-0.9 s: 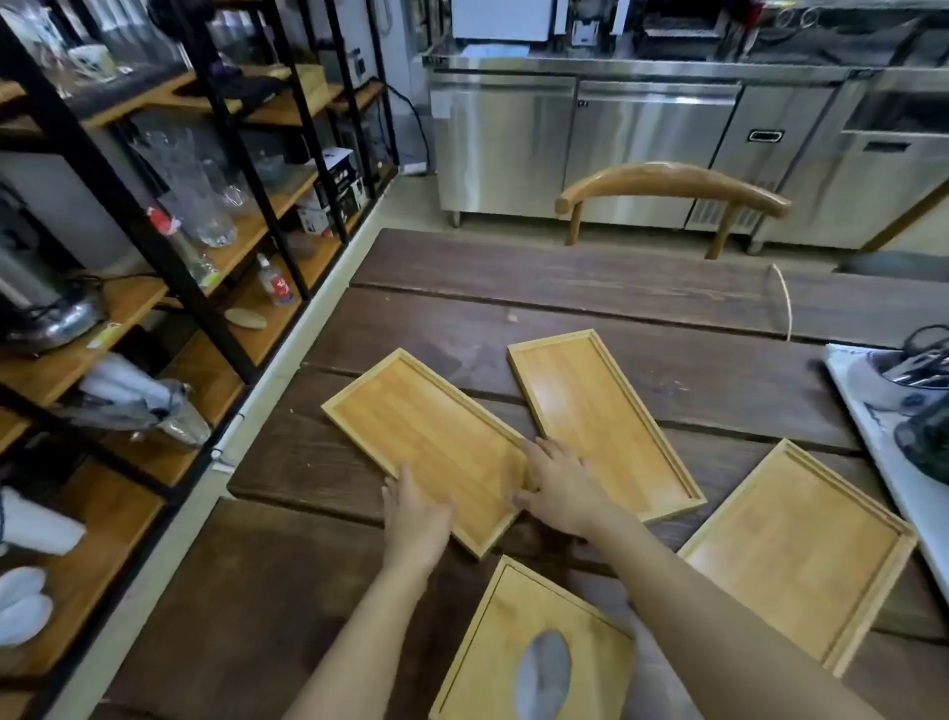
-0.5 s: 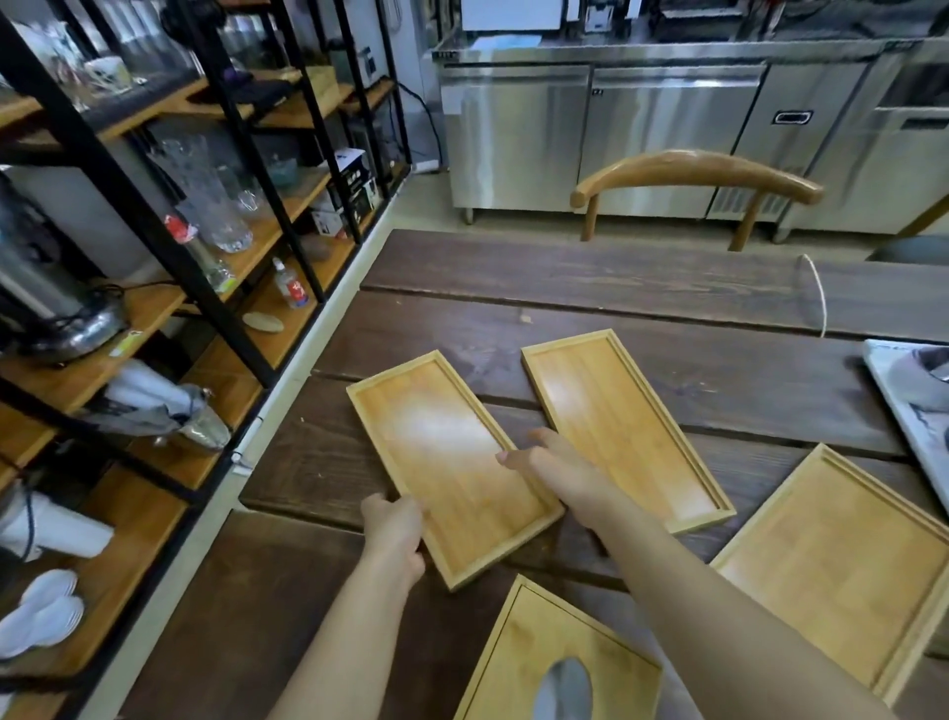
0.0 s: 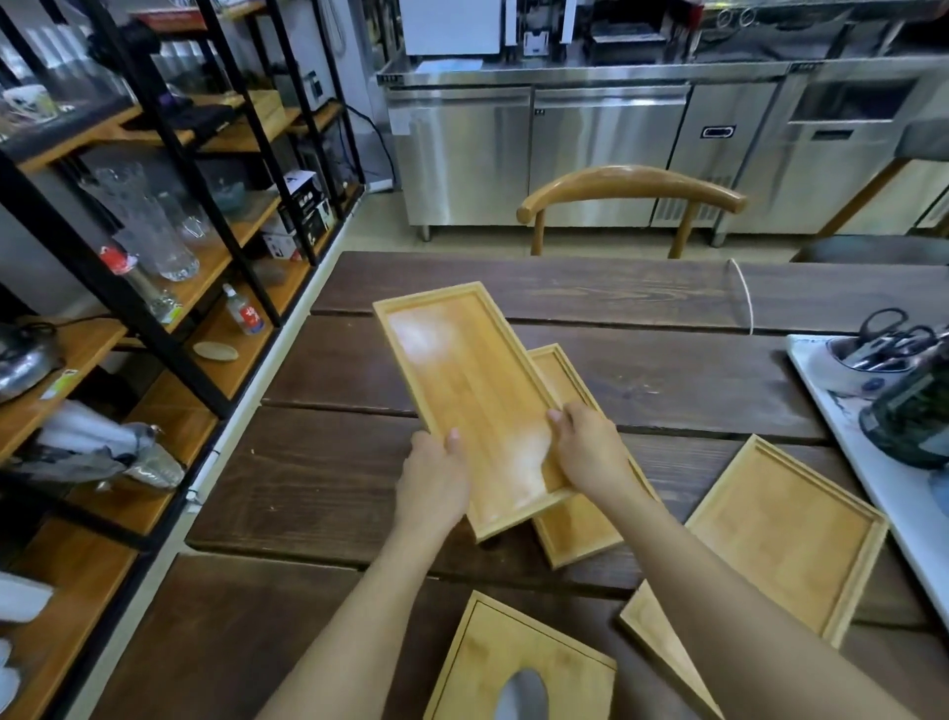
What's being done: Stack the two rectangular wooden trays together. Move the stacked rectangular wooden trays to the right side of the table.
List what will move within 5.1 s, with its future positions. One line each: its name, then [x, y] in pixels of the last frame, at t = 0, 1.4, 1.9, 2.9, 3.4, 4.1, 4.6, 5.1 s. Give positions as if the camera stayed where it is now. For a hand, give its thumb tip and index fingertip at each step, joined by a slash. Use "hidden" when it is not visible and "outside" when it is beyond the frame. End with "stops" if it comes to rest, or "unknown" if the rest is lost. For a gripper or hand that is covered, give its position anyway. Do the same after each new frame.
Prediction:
rectangular wooden tray: [474, 401] [567, 447] [588, 427] [792, 573] [774, 582] [801, 528] [819, 517] [840, 514]
rectangular wooden tray: [581, 472] [581, 472] [597, 442] [847, 597] hidden hidden hidden hidden
left hand: [449, 424]/[444, 441] [533, 445]/[511, 454] [545, 422]/[527, 450] [719, 527]/[691, 516] [710, 539]/[694, 525] [747, 534]/[717, 496] [769, 531]/[728, 477] [797, 531]/[749, 475]
right hand: [554, 406]/[559, 433] [599, 436]/[618, 446] [623, 419]/[619, 449] [837, 601]/[827, 589] [821, 612]/[839, 585] [855, 538]/[848, 507] [885, 537]/[867, 522] [906, 532]/[901, 513]

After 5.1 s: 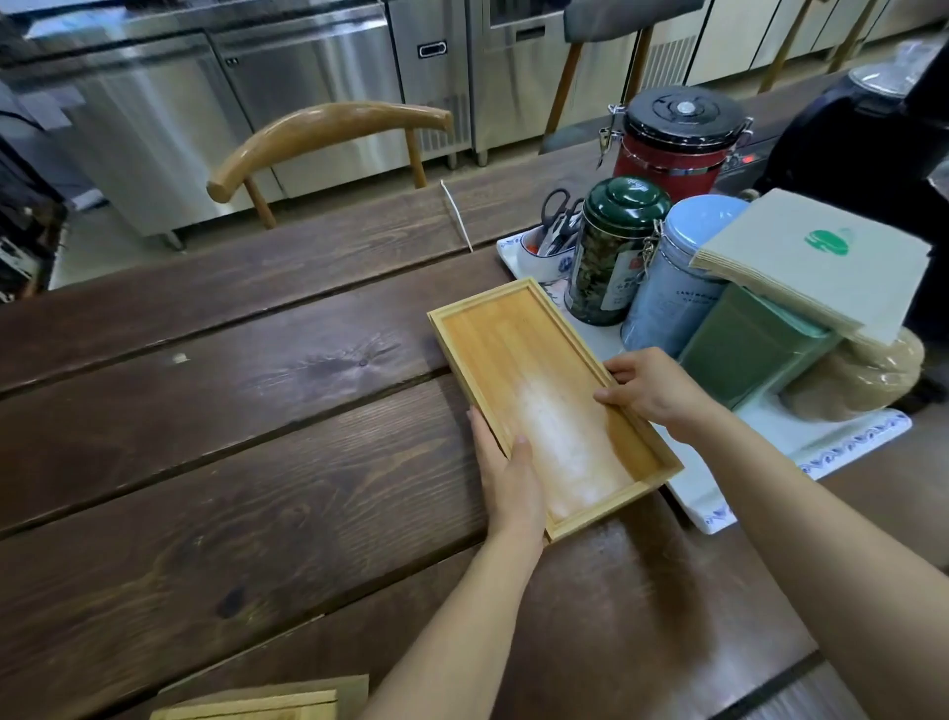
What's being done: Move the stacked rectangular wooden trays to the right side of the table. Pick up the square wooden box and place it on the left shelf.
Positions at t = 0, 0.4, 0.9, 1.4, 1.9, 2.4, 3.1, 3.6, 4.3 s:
rectangular wooden tray: [549, 401] [549, 401] [550, 397] [547, 403] [549, 393] [547, 395] [541, 389] [544, 391] [522, 384]
left hand: [520, 434]/[475, 399] [520, 435]/[473, 400] [507, 420]/[471, 393] [513, 430]/[471, 402] [513, 422]/[474, 396] [597, 526]/[524, 432] [568, 530]/[535, 456] [568, 535]/[531, 455] [504, 499]/[456, 442]
right hand: [593, 395]/[593, 376] [604, 396]/[588, 367] [599, 388]/[586, 363] [602, 391]/[592, 361] [602, 386]/[593, 357] [594, 384]/[602, 356] [642, 483]/[615, 412] [641, 487]/[616, 418] [593, 498]/[591, 407]

